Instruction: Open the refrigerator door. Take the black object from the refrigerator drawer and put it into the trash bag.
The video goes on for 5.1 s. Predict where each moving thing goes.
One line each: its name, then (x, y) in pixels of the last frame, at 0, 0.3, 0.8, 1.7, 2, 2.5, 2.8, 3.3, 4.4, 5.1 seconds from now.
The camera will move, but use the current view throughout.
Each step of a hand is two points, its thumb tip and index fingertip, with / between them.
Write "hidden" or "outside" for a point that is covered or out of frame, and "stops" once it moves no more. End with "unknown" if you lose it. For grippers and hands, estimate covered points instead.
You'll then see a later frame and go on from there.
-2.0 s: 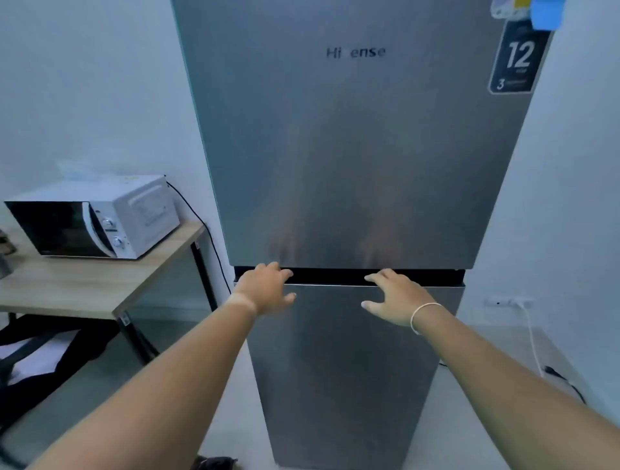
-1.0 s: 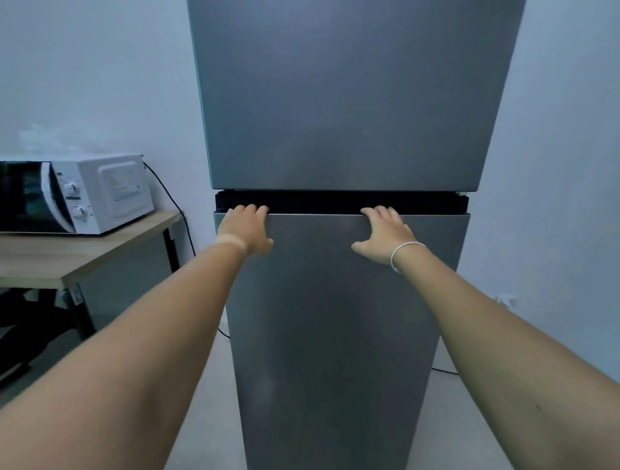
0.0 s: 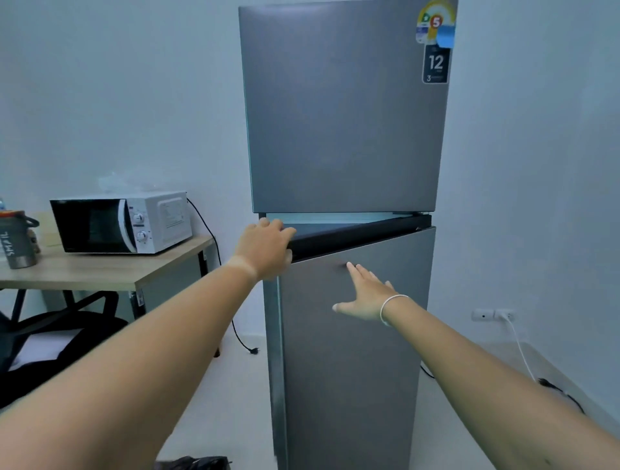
grey lower refrigerator door: (351, 349) (363, 370) (390, 410) (467, 413) (480, 376) stops
left hand: (288, 244)/(291, 229) (311, 252)/(303, 257) (354, 293)/(362, 285) (415, 383)/(434, 346) (367, 378)/(379, 344) (325, 395)/(330, 372) (310, 405)/(315, 386) (285, 380)/(287, 362) (304, 373)/(305, 368) (306, 375)/(313, 373)
right hand: (333, 306)/(348, 261) (337, 334)/(364, 274) (405, 323)/(433, 266) (578, 334)/(586, 309) (487, 340)/(488, 303) (369, 401)/(368, 377) (350, 412)/(350, 393) (331, 392)/(335, 378) (318, 378)/(321, 373) (320, 374)/(320, 373)

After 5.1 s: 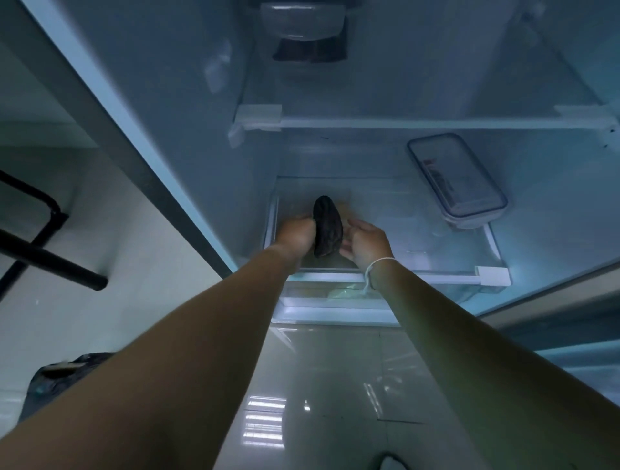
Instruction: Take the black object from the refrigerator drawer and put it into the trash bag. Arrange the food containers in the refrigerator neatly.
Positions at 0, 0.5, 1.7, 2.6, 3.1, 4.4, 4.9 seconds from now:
black oblong object: (327, 226) (317, 263) hidden hidden hidden hidden hidden
clear lidded container with red packet: (457, 179) (457, 179) (457, 179) (457, 179) (457, 179) (448, 188) (454, 218)
left hand: (312, 230)/(328, 224) (307, 254)/(317, 250) outside unknown
right hand: (346, 230)/(344, 222) (333, 273)/(328, 260) outside unknown

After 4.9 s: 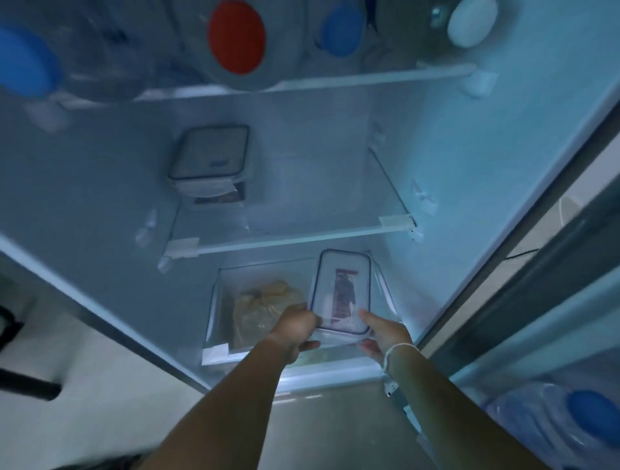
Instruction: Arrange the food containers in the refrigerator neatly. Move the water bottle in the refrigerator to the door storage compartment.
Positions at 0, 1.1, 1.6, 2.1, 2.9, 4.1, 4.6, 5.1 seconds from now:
clear lidded container with red packet: (342, 294) (319, 233) (295, 187) (286, 163) (285, 159) (282, 154) stops
left hand: (319, 320)/(324, 309) (218, 226)/(226, 210) (215, 199)/(215, 162) (212, 195)/(217, 156) (211, 192)/(216, 156) (202, 198)/(218, 148) (157, 122)/(187, 122) outside
right hand: (356, 311)/(360, 326) (350, 254)/(345, 268) (322, 181)/(331, 218) (308, 155)/(325, 189) (302, 148)/(318, 186) unknown

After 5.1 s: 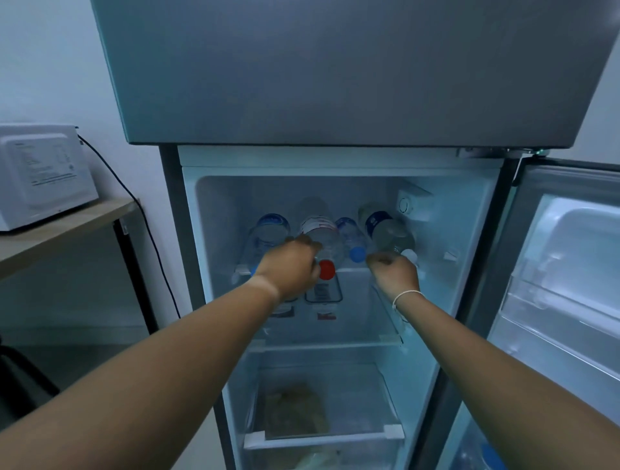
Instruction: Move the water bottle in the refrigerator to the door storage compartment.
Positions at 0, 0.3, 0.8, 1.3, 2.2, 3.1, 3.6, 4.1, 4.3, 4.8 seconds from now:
Crystal water bottle with blue cap: (351, 238) (351, 238) (348, 232) (352, 245) (357, 256) (375, 270) (387, 247) (384, 240) (380, 243) (362, 261)
large clear bottle with red cap: (322, 242) (322, 242) (323, 245) (321, 246) (322, 247) (326, 243) (345, 241) (356, 240) (351, 239) (358, 240)
left hand: (312, 258)/(315, 251) (333, 240)/(328, 220) (341, 240)/(321, 218) (338, 241)/(318, 219) (340, 242)/(320, 219) (350, 240)/(333, 223) (362, 246)/(342, 223) (367, 253)/(364, 226) (346, 243)/(342, 219) (281, 259)/(262, 225)
right hand: (374, 258)/(372, 271) (362, 250)/(365, 240) (343, 238)/(350, 228) (349, 239)/(359, 237) (350, 234)/(359, 234) (372, 250)/(374, 264) (385, 219)/(371, 233) (381, 211)/(368, 227) (376, 211)/(364, 224) (356, 228)/(344, 250)

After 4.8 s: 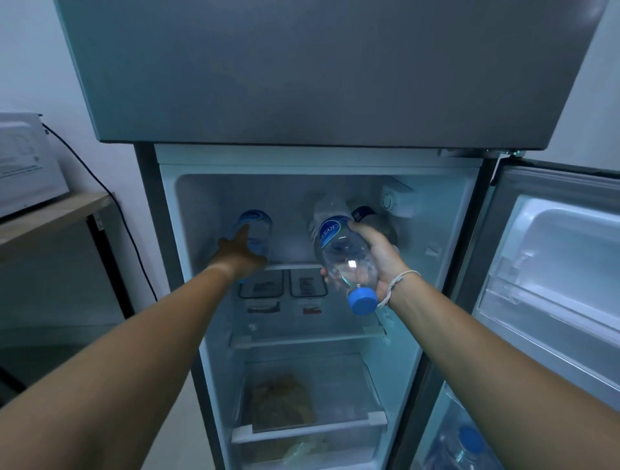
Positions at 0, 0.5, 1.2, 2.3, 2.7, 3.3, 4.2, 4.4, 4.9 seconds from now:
Crystal water bottle with blue cap: (346, 260) (351, 310) (391, 353) outside outside outside outside outside outside
clear water bottle with light blue cap: (251, 235) (285, 236) (303, 238) (300, 243) stops
left hand: (265, 256)/(244, 222) (301, 248)/(286, 226) (317, 250)/(301, 223) (344, 363)/(333, 317) (437, 437)/(436, 379) (589, 468)/(563, 416) (584, 460)/(564, 425) stops
right hand: (340, 227)/(328, 249) (342, 268)/(328, 297) (383, 315)/(363, 342) outside outside outside outside outside outside

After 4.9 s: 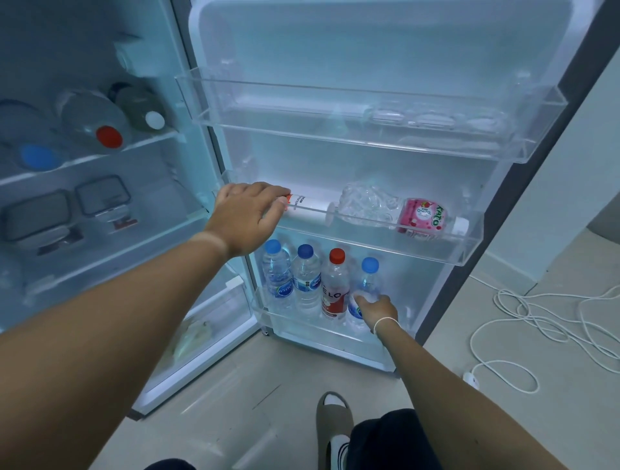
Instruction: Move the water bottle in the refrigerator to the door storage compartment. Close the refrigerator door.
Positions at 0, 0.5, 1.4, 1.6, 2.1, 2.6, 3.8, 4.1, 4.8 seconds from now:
grey lower refrigerator door: (358, 189) (358, 189) (358, 189) (358, 189) (358, 189) (358, 189) (358, 189) (341, 198) (321, 242)
Crystal water bottle with blue cap: (363, 291) (370, 307) stops
clear bottle with pink label: (401, 211) (401, 211) (388, 200) (406, 189) (402, 331) (396, 314) (397, 337) stops
left hand: (281, 198)/(290, 191) (281, 198)/(289, 191) (282, 196)/(291, 188) (280, 197)/(289, 189) (281, 196)/(290, 188) (281, 196)/(292, 187) (279, 199)/(288, 192) (267, 203)/(279, 196) (221, 232)/(233, 214)
right hand: (357, 292)/(374, 297) (345, 309)/(358, 322) (385, 200)/(398, 203) (412, 176)/(411, 196) (395, 324)/(416, 319) (395, 307)/(397, 300) (452, 316)/(447, 325) (528, 217)/(510, 218) (531, 274)/(482, 281)

